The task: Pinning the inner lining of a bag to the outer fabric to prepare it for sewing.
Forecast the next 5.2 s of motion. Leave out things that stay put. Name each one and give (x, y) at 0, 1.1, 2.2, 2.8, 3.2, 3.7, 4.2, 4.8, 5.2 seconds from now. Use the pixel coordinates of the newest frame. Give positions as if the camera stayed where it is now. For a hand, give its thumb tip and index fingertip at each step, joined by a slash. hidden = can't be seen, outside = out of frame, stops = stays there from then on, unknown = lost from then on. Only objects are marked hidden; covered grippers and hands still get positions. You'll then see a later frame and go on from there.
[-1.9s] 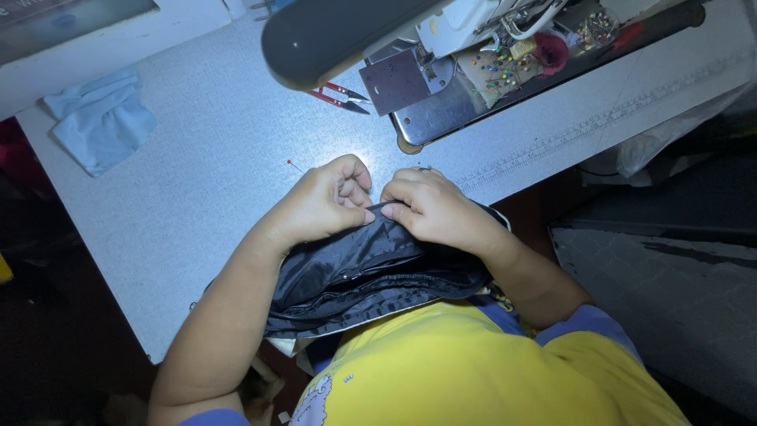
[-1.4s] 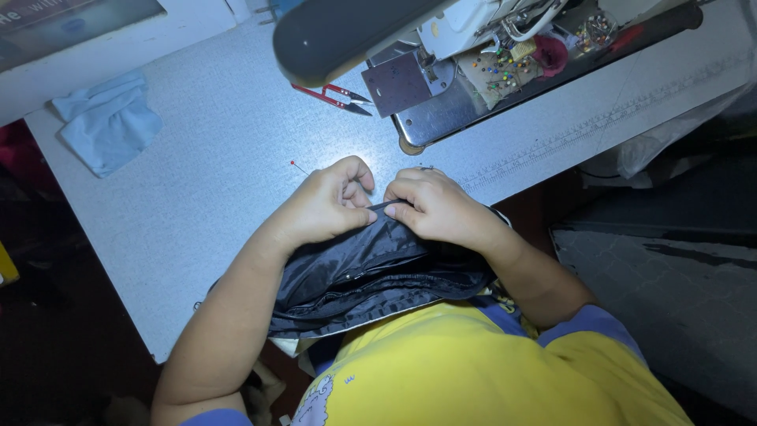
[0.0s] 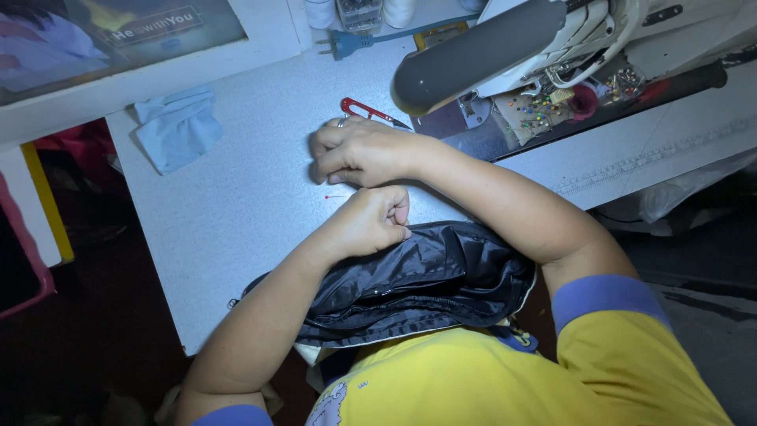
red-headed sewing pin: (335, 196) hidden (353, 168) (429, 235) (422, 235) (421, 235) (420, 235) hidden hidden
right hand: (327, 184)/(326, 182) (326, 154)/(321, 160) (350, 153)/(362, 152) (441, 235)/(444, 241) (439, 233)/(440, 237) (439, 232)/(439, 235) (431, 235)/(432, 237) (427, 231)/(426, 236) (425, 230)/(423, 236)

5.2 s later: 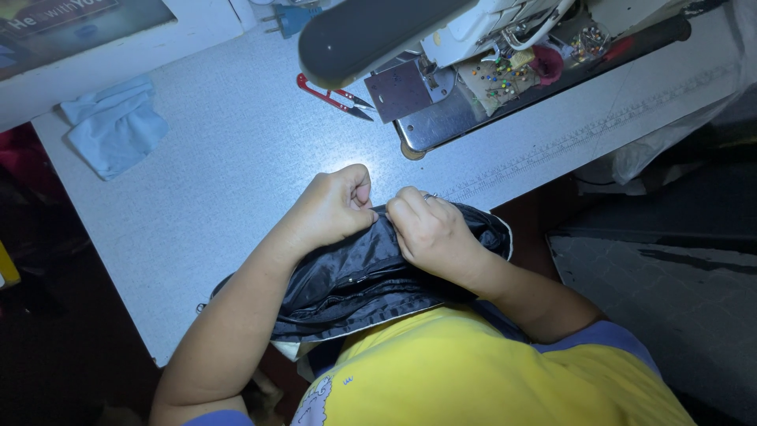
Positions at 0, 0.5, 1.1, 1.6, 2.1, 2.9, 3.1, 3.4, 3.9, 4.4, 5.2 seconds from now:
patterned bag with black lining: (367, 275) (367, 275) (368, 275) (369, 276) (369, 276) (370, 282) (372, 287) (382, 310) (422, 379) (381, 276) (381, 278)
left hand: (370, 215)/(362, 204) (369, 217)/(363, 203) (361, 224)/(368, 209) (365, 224)/(370, 209) (367, 224)/(369, 210) (359, 217)/(359, 203) (313, 277)/(299, 248) (270, 310)/(267, 310) outside (246, 264)/(245, 272) (334, 240)/(331, 238)
right hand: (396, 213)/(394, 219) (390, 218)/(394, 222) (392, 214)/(396, 222) (388, 216)/(396, 223) (380, 222)/(392, 227) (381, 226)/(391, 221) (390, 224)/(393, 223) (425, 257)/(420, 258) (542, 352)/(545, 347) (429, 220)/(414, 217) (384, 220)/(379, 220)

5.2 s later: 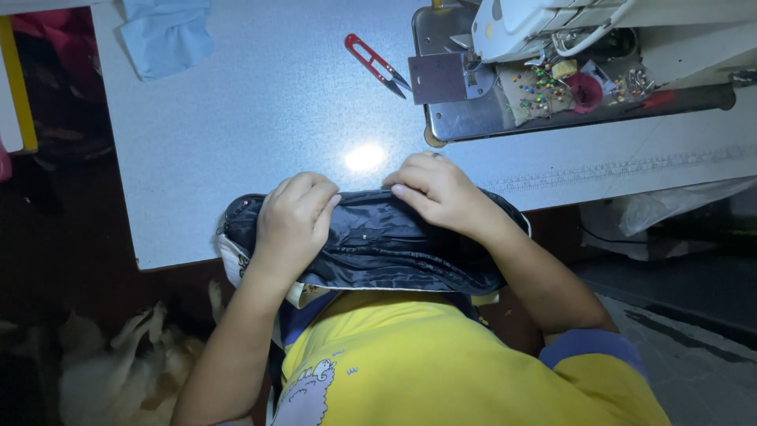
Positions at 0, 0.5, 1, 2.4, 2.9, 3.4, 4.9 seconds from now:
left hand: (338, 194)/(336, 192) (343, 202)/(342, 200) (342, 195)/(338, 200) (352, 188)/(349, 195) (355, 196)/(353, 197) (355, 205)/(356, 204) (345, 202)/(344, 214)
right hand: (391, 187)/(385, 187) (368, 201)/(371, 196) (369, 191)/(374, 190) (363, 195)/(369, 185) (369, 206)/(377, 209) (370, 203)/(375, 199) (379, 196)/(379, 196)

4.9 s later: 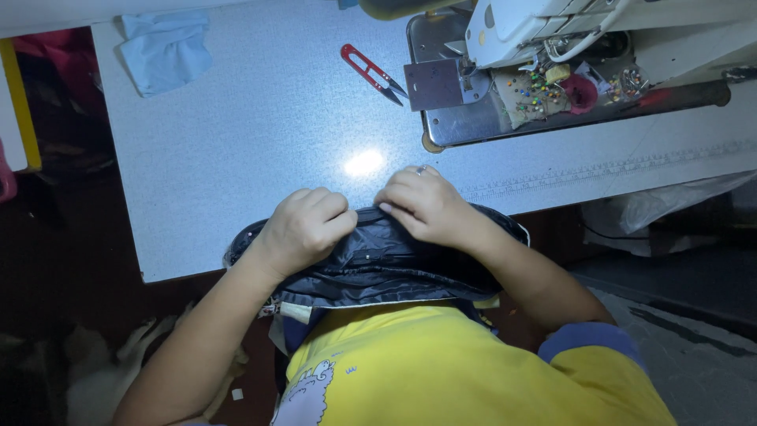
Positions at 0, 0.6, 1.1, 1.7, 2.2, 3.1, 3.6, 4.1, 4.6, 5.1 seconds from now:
left hand: (346, 211)/(344, 223) (350, 217)/(346, 221) (347, 208)/(347, 198) (344, 213)/(355, 218) (354, 222)/(355, 221) (355, 218)/(349, 226) (355, 215)/(350, 225) (351, 218)/(349, 222) (350, 208)/(359, 202) (355, 222)/(358, 210)

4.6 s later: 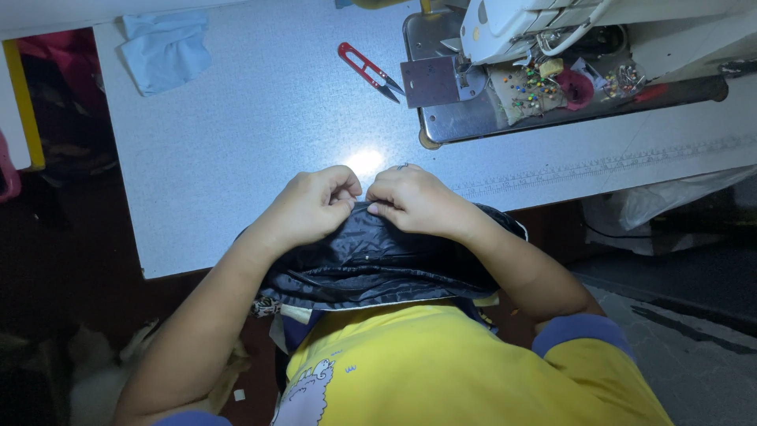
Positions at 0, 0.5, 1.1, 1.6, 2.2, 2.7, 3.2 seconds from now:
left hand: (348, 204)/(357, 198) (352, 217)/(356, 206) (349, 213)/(354, 204) (347, 218)/(351, 198) (356, 237)/(353, 233) (353, 230)/(350, 229) (349, 215)/(344, 195)
right hand: (368, 208)/(374, 208) (368, 206)/(373, 207) (382, 217)/(374, 199) (391, 208)/(394, 205) (398, 213)/(404, 219) (398, 211)/(400, 217) (474, 165)/(472, 154)

